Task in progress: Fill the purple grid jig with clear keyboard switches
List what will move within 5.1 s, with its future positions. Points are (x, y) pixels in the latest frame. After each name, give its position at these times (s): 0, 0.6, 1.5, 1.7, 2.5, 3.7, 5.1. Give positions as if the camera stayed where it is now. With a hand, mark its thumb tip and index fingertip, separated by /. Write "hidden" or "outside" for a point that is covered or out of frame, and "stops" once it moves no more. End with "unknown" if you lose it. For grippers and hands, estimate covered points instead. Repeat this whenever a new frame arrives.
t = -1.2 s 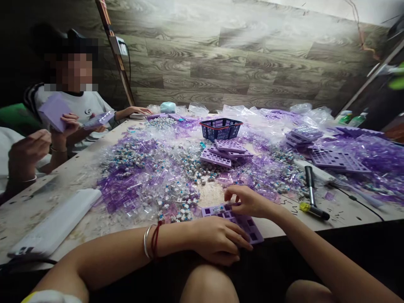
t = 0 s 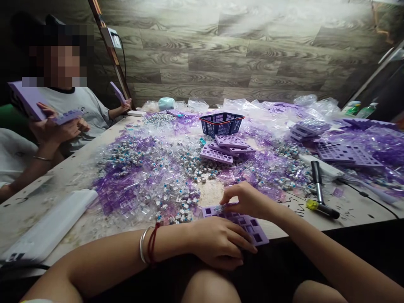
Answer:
left hand: (243, 264)/(239, 265) (229, 210)/(225, 202) (222, 211)/(226, 208) (223, 211)/(223, 211) (223, 209)/(221, 214) (223, 211)/(221, 208) (224, 212)/(216, 212)
right hand: (226, 209)/(222, 207) (229, 204)/(214, 197) (226, 207)/(215, 199) (226, 207)/(211, 189) (226, 207)/(218, 202) (229, 190)/(218, 182) (233, 209)/(227, 205)

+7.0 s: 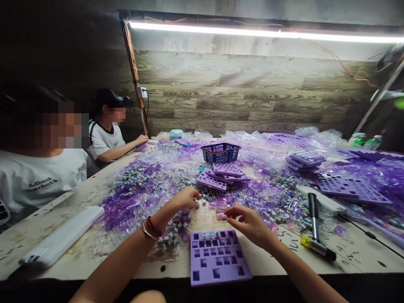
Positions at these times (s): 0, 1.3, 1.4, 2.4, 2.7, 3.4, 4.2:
clear keyboard switch: hidden (182, 173) (178, 171) (211, 219) (215, 223) (216, 230) (217, 231)
left hand: (193, 205)/(199, 203) (183, 178)/(185, 176) (178, 174)/(181, 169) (214, 229)/(209, 219) (217, 227)/(216, 223) (217, 234)/(218, 231) (217, 235)/(221, 233)
right hand: (227, 218)/(224, 216) (219, 212)/(216, 213) (219, 212)/(216, 213) (217, 223)/(213, 218) (219, 227)/(215, 217) (220, 233)/(217, 232) (222, 234)/(220, 237)

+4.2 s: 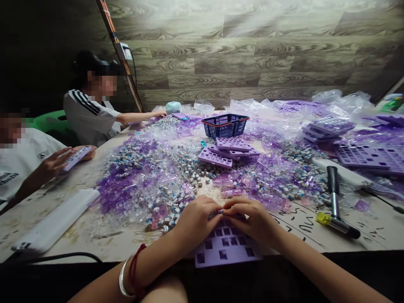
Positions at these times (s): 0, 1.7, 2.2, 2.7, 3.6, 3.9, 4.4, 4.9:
purple grid jig: (226, 242) (222, 244) (225, 243) (219, 239) (211, 258) (211, 259) (208, 256) (217, 243)
right hand: (227, 216)/(225, 219) (236, 207)/(234, 202) (222, 221)/(218, 215) (224, 220)/(227, 217) (211, 261)/(226, 259) (208, 261)/(225, 261) (210, 244)/(215, 239) (217, 220)/(217, 222)

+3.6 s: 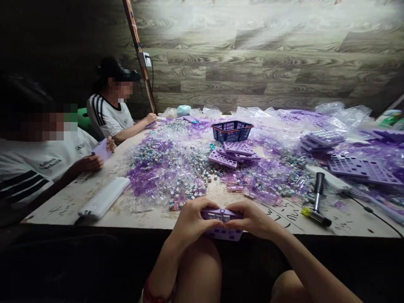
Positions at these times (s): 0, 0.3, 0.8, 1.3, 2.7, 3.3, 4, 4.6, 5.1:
purple grid jig: (223, 224) (223, 225) (221, 223) (224, 221) (221, 220) (226, 215) (227, 215) (227, 214) (230, 215)
clear keyboard switch: hidden hidden hidden (194, 199) (212, 206) hidden hidden hidden hidden
clear keyboard switch: hidden hidden hidden hidden hidden hidden (195, 209) (229, 192) (234, 193)
left hand: (221, 223)/(221, 211) (223, 221)/(221, 212) (214, 208)/(213, 201) (190, 202)/(197, 202) (213, 208)/(211, 202) (203, 208)/(206, 203) (197, 210)/(200, 206) (229, 194)/(231, 190) (236, 195)/(236, 189)
right hand: (223, 225)/(232, 226) (221, 224)/(232, 227) (221, 217)/(225, 215) (225, 204)/(224, 207) (218, 210)/(212, 203) (234, 200)/(232, 198) (235, 201)/(233, 199) (236, 200)/(233, 201) (237, 196)/(234, 194)

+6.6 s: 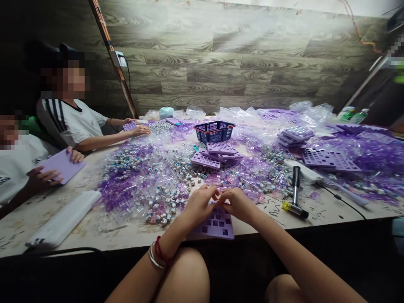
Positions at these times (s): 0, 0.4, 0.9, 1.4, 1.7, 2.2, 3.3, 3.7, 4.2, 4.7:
clear keyboard switch: hidden hidden (192, 186) (199, 187) (214, 200) (219, 199) hidden hidden hidden hidden
left hand: (217, 202)/(220, 198) (216, 204)/(219, 199) (188, 192)/(193, 190) (197, 193)/(202, 187) (214, 204)/(213, 190) (221, 204)/(219, 193) (155, 220)/(161, 215) (151, 222)/(157, 217) (161, 210)/(167, 205) (117, 229)/(120, 220)
right hand: (221, 203)/(216, 210) (220, 204)/(218, 212) (222, 203)/(217, 203) (228, 202)/(224, 198) (219, 204)/(215, 197) (222, 200)/(219, 197) (228, 211)/(224, 215) (228, 208)/(226, 210) (228, 203)/(226, 205) (226, 204)/(224, 203)

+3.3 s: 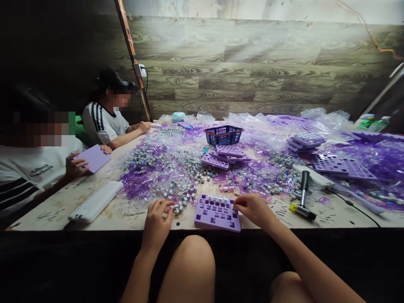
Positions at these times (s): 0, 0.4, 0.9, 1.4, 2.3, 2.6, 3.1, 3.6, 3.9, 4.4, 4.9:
clear keyboard switch: hidden hidden hidden hidden hidden hidden (214, 160) (222, 179) (222, 183) (225, 176) (234, 192)
left hand: (170, 207)/(175, 204) (167, 208)/(172, 205) (175, 199)/(180, 196) (138, 212)/(141, 205) unknown
right hand: (236, 205)/(232, 208) (236, 202)/(234, 205) (236, 197)/(234, 199) (234, 197)/(233, 197) (243, 191)/(240, 190) (247, 192)/(244, 191) (232, 184)/(230, 176) (227, 183)/(222, 179) (226, 186)/(221, 184) (237, 197)/(234, 194) (237, 203)/(236, 201)

